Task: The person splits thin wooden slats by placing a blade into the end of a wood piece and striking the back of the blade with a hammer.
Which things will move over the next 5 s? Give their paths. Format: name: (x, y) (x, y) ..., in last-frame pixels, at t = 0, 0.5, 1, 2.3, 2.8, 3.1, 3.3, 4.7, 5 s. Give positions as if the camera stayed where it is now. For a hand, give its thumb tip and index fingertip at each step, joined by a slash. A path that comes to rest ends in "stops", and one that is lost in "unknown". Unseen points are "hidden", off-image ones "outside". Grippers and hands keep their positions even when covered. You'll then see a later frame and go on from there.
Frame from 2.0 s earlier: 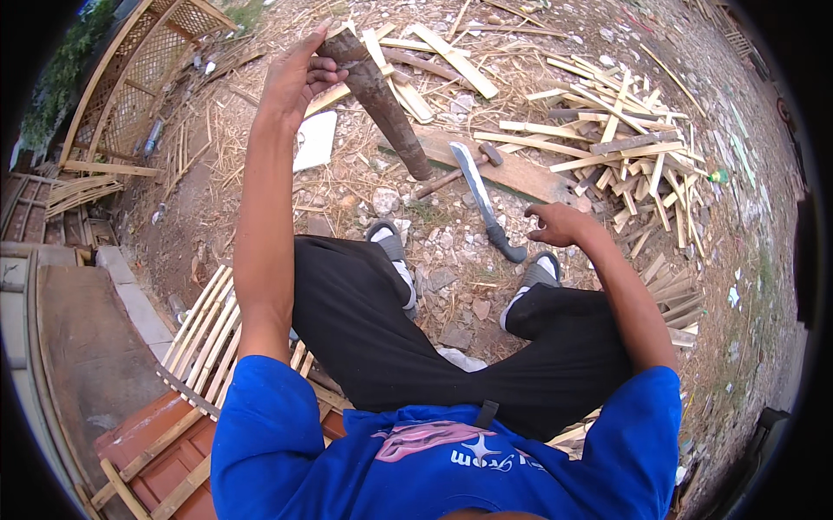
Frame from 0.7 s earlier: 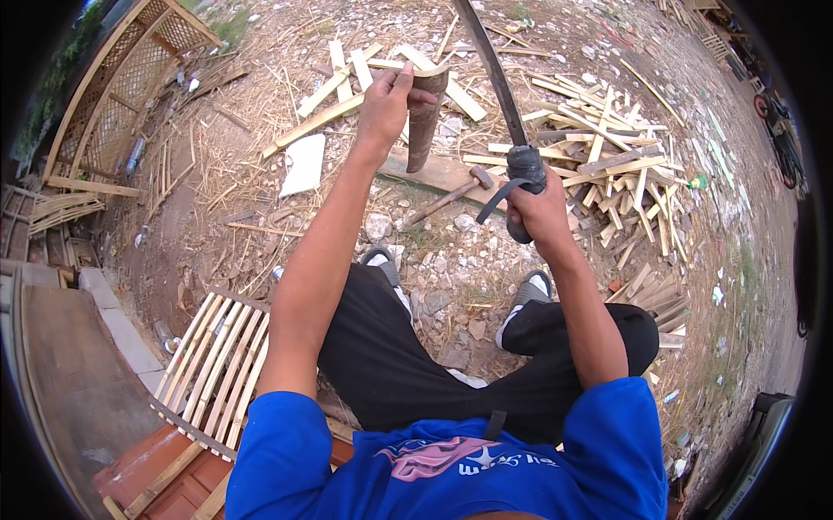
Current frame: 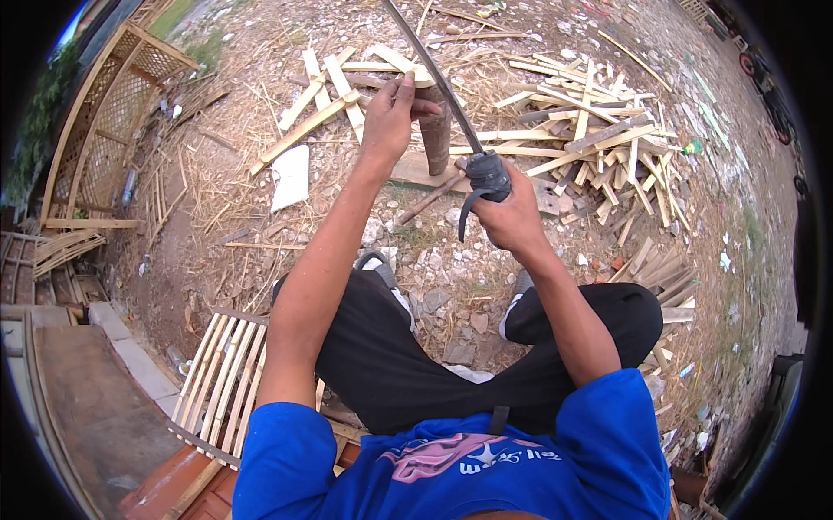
machete with black wrapped handle: (456, 110) (458, 112) (466, 111) (469, 120) (469, 116) (477, 107) (468, 120) (366, 102) (361, 105)
dark bark-covered wood piece: (435, 127) (438, 130) (443, 129) (437, 128) (443, 127) (439, 99) (439, 121) (405, 107) (405, 107)
left hand: (409, 75)/(426, 90) (417, 76)/(431, 92) (433, 92)/(427, 93) (449, 128)/(438, 115) (447, 136)/(435, 109) (444, 111)/(439, 97) (446, 135)/(428, 100) (371, 157)/(358, 149) (357, 159)/(346, 149)
right hand: (467, 195)/(469, 176) (465, 193)/(470, 175) (470, 193)/(473, 172) (467, 193)/(472, 175) (464, 192)/(471, 180) (462, 188)/(472, 170) (462, 199)/(468, 179) (422, 194)/(422, 202) (430, 179)/(430, 186)

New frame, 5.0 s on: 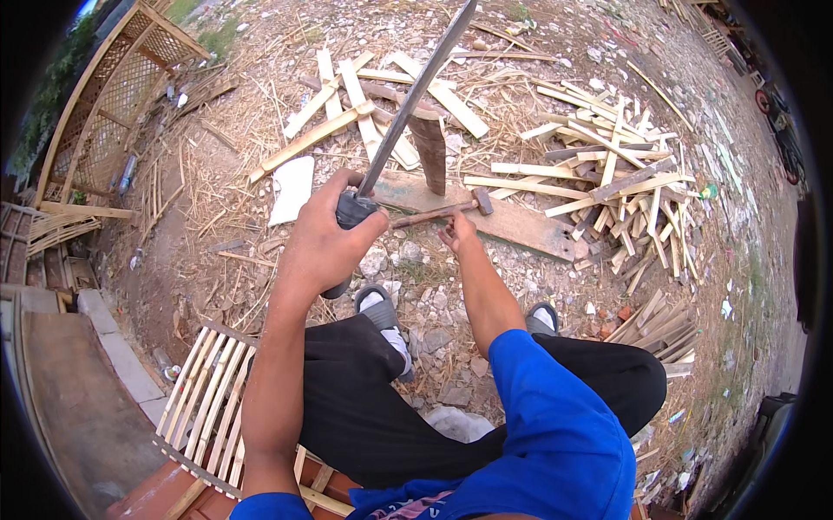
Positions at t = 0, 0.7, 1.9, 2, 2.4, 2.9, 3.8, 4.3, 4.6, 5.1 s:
machete with black wrapped handle: (389, 140) (404, 112) (429, 134) (433, 130) (435, 127) (430, 129) (424, 134) (443, 155) (440, 155) (411, 143)
hammer with wooden handle: (450, 209) (460, 210) (527, 110) (532, 96) (517, 117) (603, 23) hidden (537, 145) (533, 148) (515, 255)
dark bark-covered wood piece: (429, 146) (429, 146) (429, 146) (429, 146) (429, 146) (429, 146) (429, 146) (429, 146) (429, 146) (402, 122)
left hand: (378, 212)/(366, 195) (385, 220)/(369, 208) (429, 193)/(407, 167) (431, 194)/(409, 170) (437, 191)/(411, 168) (432, 181)/(404, 173) (430, 179)/(405, 175) (441, 202)/(414, 190) (439, 199)/(415, 194) (439, 162)/(422, 172)
right hand: (449, 209)/(448, 215) (435, 211)/(429, 214) (567, 157)/(584, 165) (577, 144)/(596, 154) (553, 155)/(575, 157) (616, 83)/(611, 102) unknown

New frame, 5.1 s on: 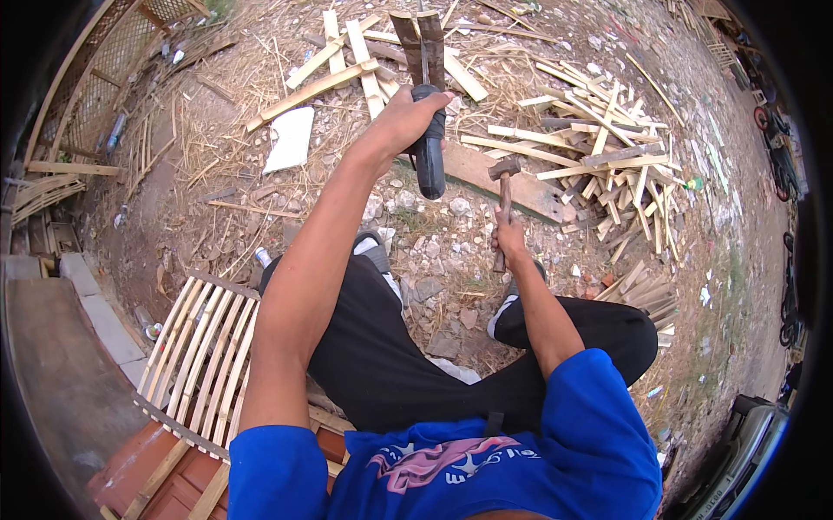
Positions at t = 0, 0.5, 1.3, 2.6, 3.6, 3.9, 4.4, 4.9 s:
machete with black wrapped handle: (426, 78) (472, 96) (457, 135) (457, 137) (454, 153) (459, 147) (446, 138) (451, 120)
hammer with wooden handle: (505, 203) (493, 258) stops
dark bark-covered wood piece: (422, 58) (452, 86) (450, 114) (452, 115) (449, 116) (448, 114) (436, 97) (464, 109)
left hand: (452, 94)/(431, 107) (483, 105)/(476, 127) (461, 91)/(454, 79) (470, 74)/(460, 68) (458, 60)/(448, 55) (457, 42)/(448, 40) (439, 27)/(425, 25) (482, 67)/(470, 60)
right hand: (498, 203)/(496, 216) (492, 136)/(485, 138) (457, 204)/(461, 187) (466, 202)/(468, 196) (457, 214)/(460, 206) (473, 206)/(473, 200) (454, 194)/(454, 178) (443, 181)/(445, 177)

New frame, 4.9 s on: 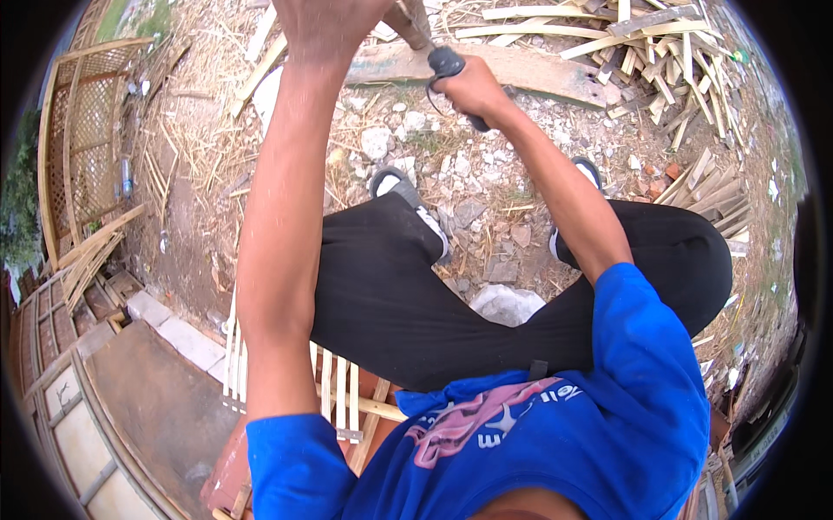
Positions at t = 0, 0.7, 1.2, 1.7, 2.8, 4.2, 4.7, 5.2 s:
machete with black wrapped handle: (419, 31) (418, 34) (424, 50) (443, 82) hidden (521, 147) stops
dark bark-covered wood piece: (404, 19) (402, 16) (392, 25) (367, 11) (526, 312) hidden (719, 31) (697, 33)
left hand: outside outside outside outside (516, 68)/(467, 54) (523, 63)/(491, 16) (470, 45)/(454, 17) (513, 66)/(491, 74)
right hand: (437, 104)/(440, 96) (446, 93)/(448, 88) (450, 91)/(433, 85) (478, 117)/(482, 110) (457, 236)/(452, 207) unknown

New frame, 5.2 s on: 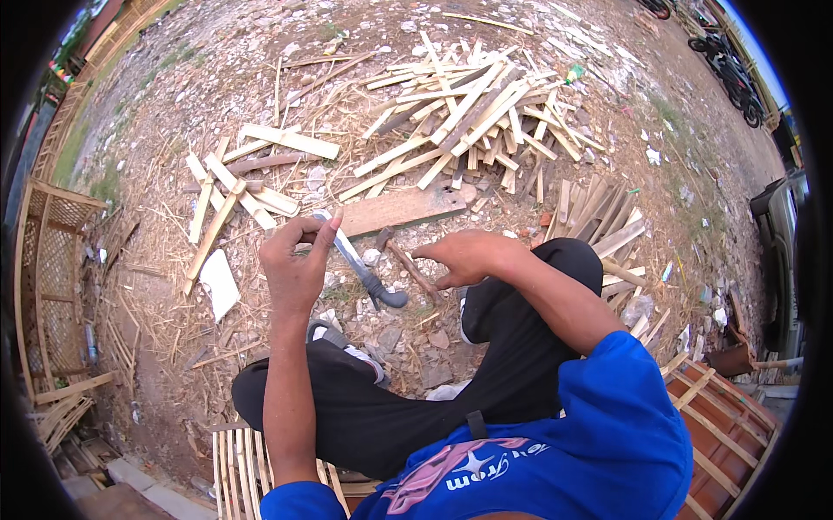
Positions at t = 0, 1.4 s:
left hand: (332, 218)/(326, 227) (357, 234)/(351, 229)
right hand: (440, 286)/(417, 253) (419, 258)/(384, 223)

